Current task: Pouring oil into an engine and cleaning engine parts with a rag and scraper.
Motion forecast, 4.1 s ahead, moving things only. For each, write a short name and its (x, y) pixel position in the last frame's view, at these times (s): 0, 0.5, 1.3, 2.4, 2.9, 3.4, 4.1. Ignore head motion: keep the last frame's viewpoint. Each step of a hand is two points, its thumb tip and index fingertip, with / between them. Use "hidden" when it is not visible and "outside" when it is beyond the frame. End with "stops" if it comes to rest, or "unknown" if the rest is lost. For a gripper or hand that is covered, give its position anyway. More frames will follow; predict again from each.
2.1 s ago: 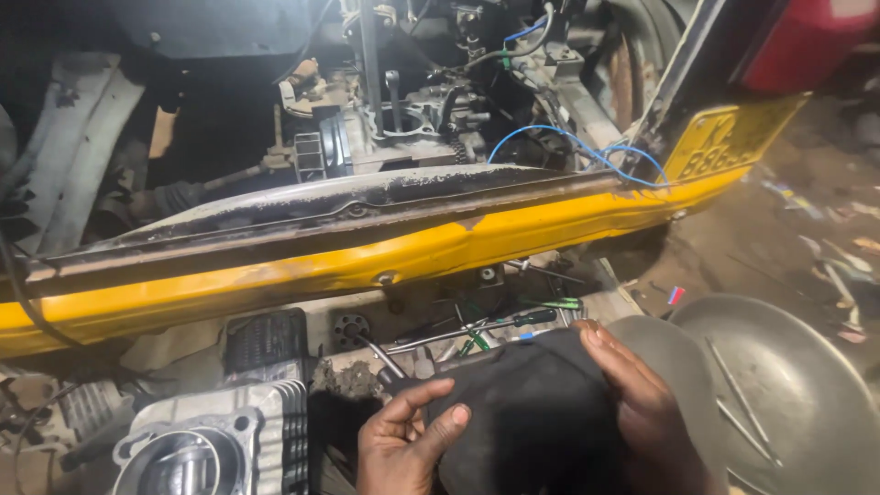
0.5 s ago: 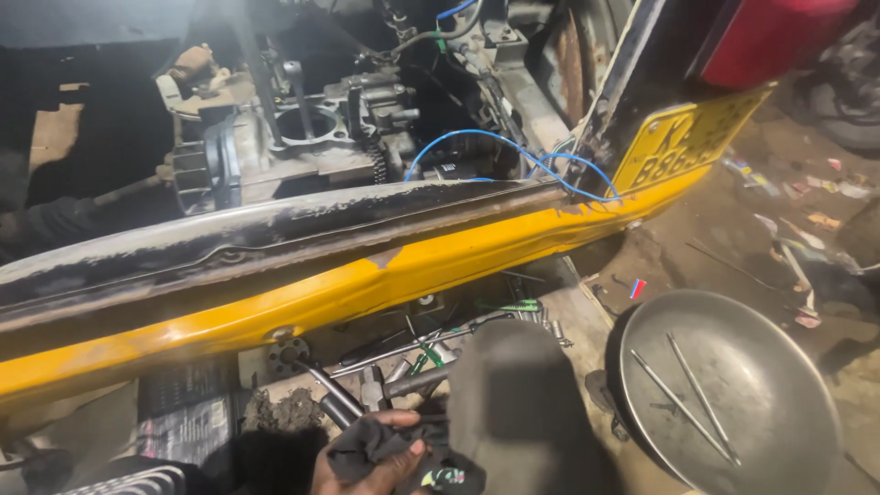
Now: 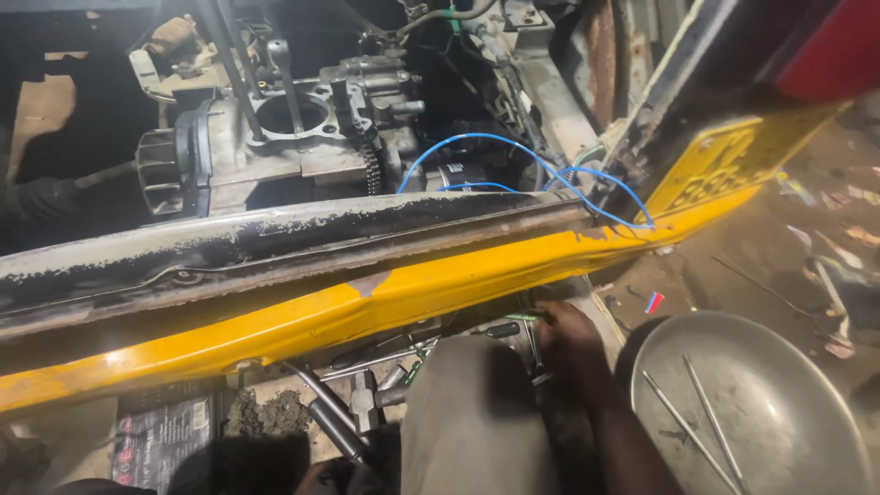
green utility knife: (531, 318) (556, 343) (451, 387) (465, 457) (495, 416) outside outside
right hand: (537, 326)/(539, 312) (567, 384)/(560, 358) outside/(456, 482) outside outside/(454, 450) outside outside

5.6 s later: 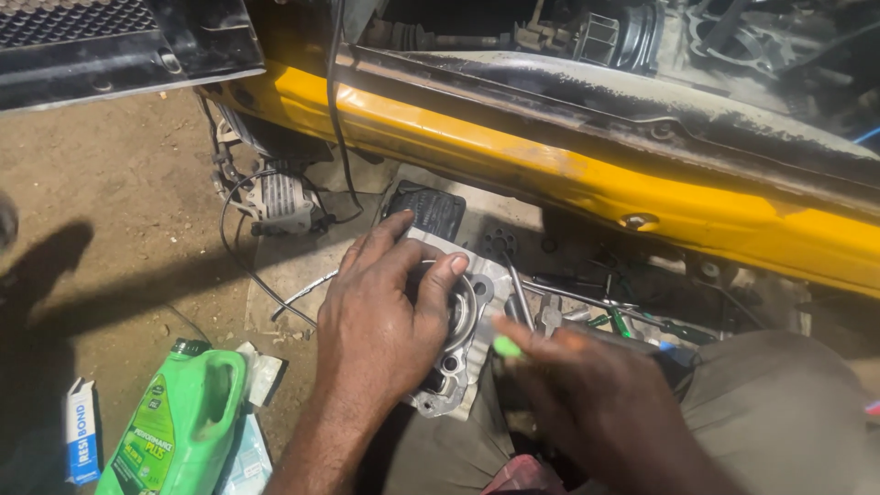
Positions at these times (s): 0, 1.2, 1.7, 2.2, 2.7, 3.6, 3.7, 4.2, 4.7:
green utility knife: (512, 349) (491, 380) (544, 355) (543, 343) (529, 327) (530, 300) (526, 327) (523, 302) (512, 324)
aluminium cylinder block with piston: (437, 323) (434, 323) (434, 326) (434, 323) (433, 328) (433, 319) (435, 322) (432, 323) (419, 319)
left hand: (455, 263)/(436, 269) (453, 263)/(435, 264) (449, 264)/(435, 270) (449, 263)/(434, 267) (448, 263)/(434, 268) (450, 263)/(435, 257) (451, 264)/(436, 257) (451, 268)/(431, 259) (456, 321)/(406, 248)
right hand: (514, 382)/(494, 331) (517, 408)/(487, 357) (526, 396)/(492, 368) (524, 380)/(487, 351) (514, 345)/(509, 318) (524, 327)/(519, 307) (523, 330)/(511, 310) (520, 315)/(506, 286) (510, 345)/(493, 314)

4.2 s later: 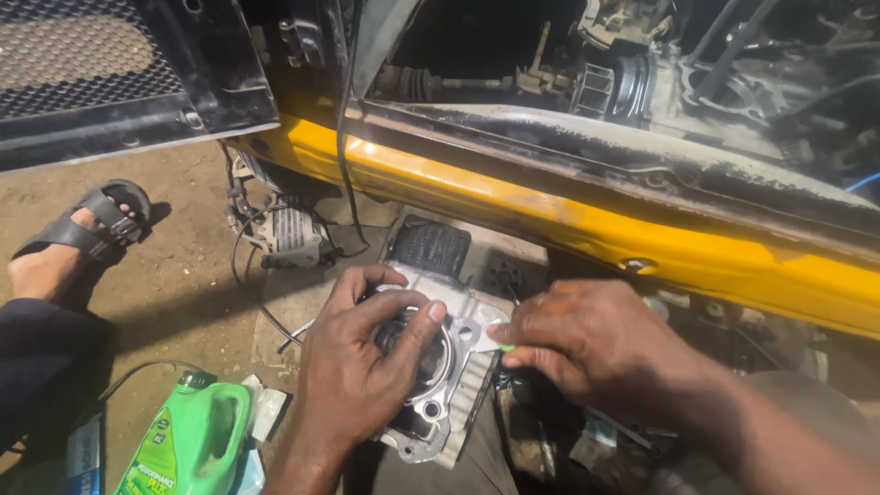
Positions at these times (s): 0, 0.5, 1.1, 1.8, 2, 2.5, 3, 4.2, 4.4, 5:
green utility knife: (512, 346) (500, 368) (496, 380) (502, 352) (500, 365) (493, 338) (480, 323) (498, 320) (500, 328) (505, 350)
aluminium cylinder block with piston: (426, 363) (412, 362) (407, 365) (402, 370) (408, 364) (409, 360) (406, 363) (415, 371) stops
left hand: (440, 314)/(422, 303) (445, 366)/(397, 294) (445, 429)/(435, 322) (438, 446)/(443, 352) (455, 419)/(433, 320) (455, 390)/(397, 312) (447, 394)/(399, 320) (445, 417)/(409, 327) stops
right hand: (507, 360)/(495, 330) (498, 390)/(482, 358) (499, 403)/(490, 371) (502, 374)/(485, 343) (497, 388)/(486, 356) (486, 358)/(475, 328) (478, 344)/(466, 318) (501, 337)/(483, 315) (503, 344)/(485, 321) (507, 370)/(489, 342)

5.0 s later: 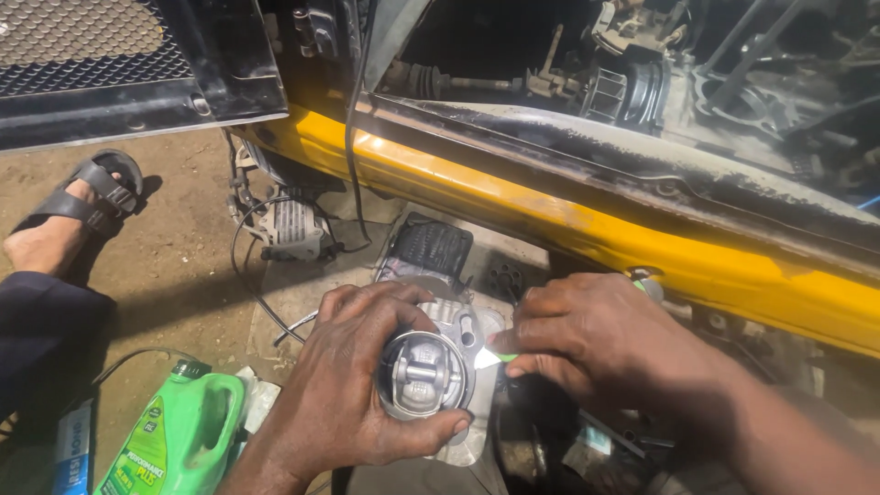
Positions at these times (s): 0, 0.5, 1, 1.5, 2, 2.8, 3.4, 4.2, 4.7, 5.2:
green utility knife: (517, 355) (511, 323) (517, 342) (598, 356) (595, 423) (559, 417) (545, 390) (539, 386) (537, 388) (533, 358)
aluminium cylinder block with piston: (425, 375) (434, 377) (428, 376) (434, 369) (441, 378) (414, 382) (409, 379) stops
left hand: (454, 423)/(422, 330) (464, 427)/(431, 336) (459, 425)/(431, 337) (486, 416)/(444, 339) (443, 431)/(458, 340) (442, 350)/(419, 348) (436, 346)/(417, 346) (429, 342)/(414, 346) (427, 341)/(412, 347) (421, 339)/(410, 343)
right hand: (518, 375)/(501, 346) (511, 341)/(499, 316) (519, 364)/(502, 334) (599, 390)/(570, 339) (607, 456)/(591, 393) (543, 463)/(511, 433) (534, 436)/(494, 414) (518, 423)/(483, 396) (502, 430)/(478, 404) (500, 400)/(475, 376)

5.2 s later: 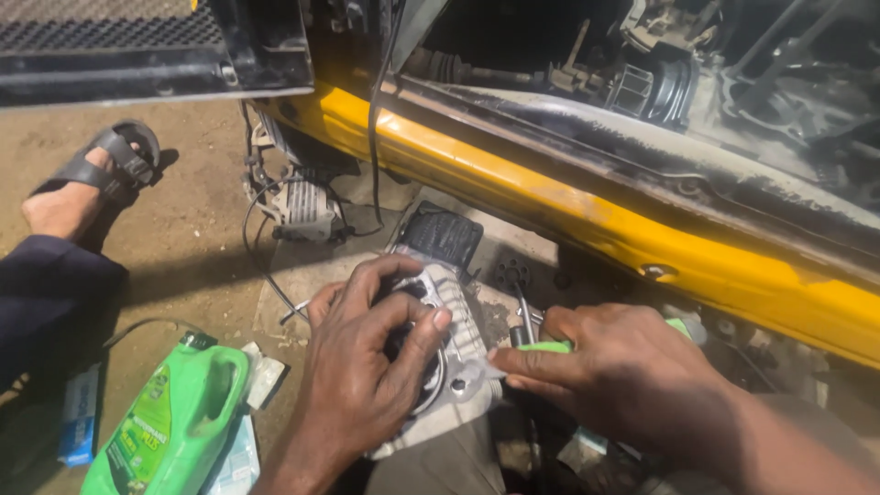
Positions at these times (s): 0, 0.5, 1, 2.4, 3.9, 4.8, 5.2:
green utility knife: (553, 348) (554, 337) (559, 339) (558, 336) (521, 404) (605, 380) (635, 371)
left hand: (442, 321)/(428, 325) (425, 313)/(420, 314) (430, 314)/(422, 318) (424, 313)/(417, 320) (418, 306)/(420, 304) (436, 345)/(429, 322) (492, 397)/(411, 314)
right hand: (517, 388)/(492, 363) (524, 384)/(500, 359) (525, 389)/(498, 356) (523, 382)/(493, 350) (493, 409)/(480, 371) outside (642, 384)/(612, 357)

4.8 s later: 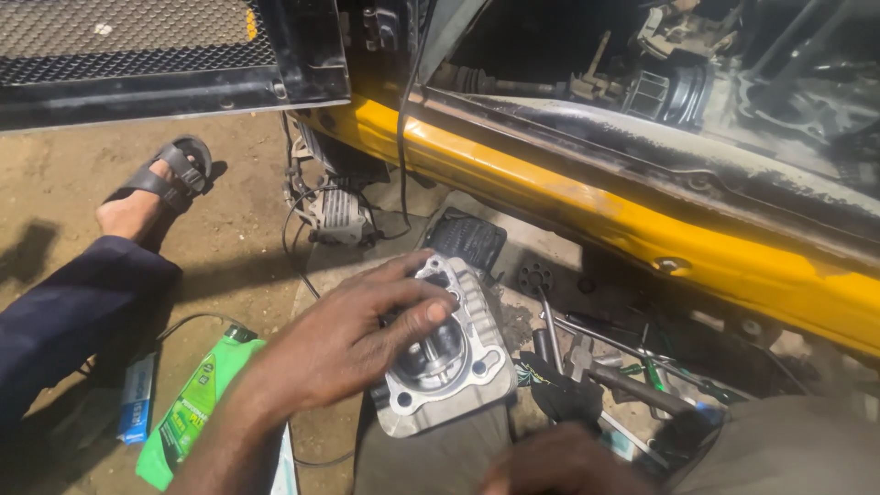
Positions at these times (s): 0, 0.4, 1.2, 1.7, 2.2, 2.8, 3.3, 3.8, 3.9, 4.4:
green utility knife: (612, 367) (643, 361) (557, 410) (561, 419) (561, 399) (552, 379) (550, 383) (565, 382) stops
left hand: (444, 320)/(440, 305) (497, 373)/(423, 295) (470, 396)/(459, 308) (463, 392)/(458, 309) (472, 372)/(459, 314) (475, 359)/(458, 308) (476, 360)/(460, 306) (486, 358)/(466, 312) (485, 360)/(466, 311) (489, 353)/(465, 309)
right hand: outside/(511, 486) (649, 372)/(621, 348) (506, 416)/(501, 389) (508, 423)/(500, 380) (504, 398)/(497, 360) (505, 369)/(501, 341) (499, 377)/(500, 343) (518, 373)/(512, 339) stops

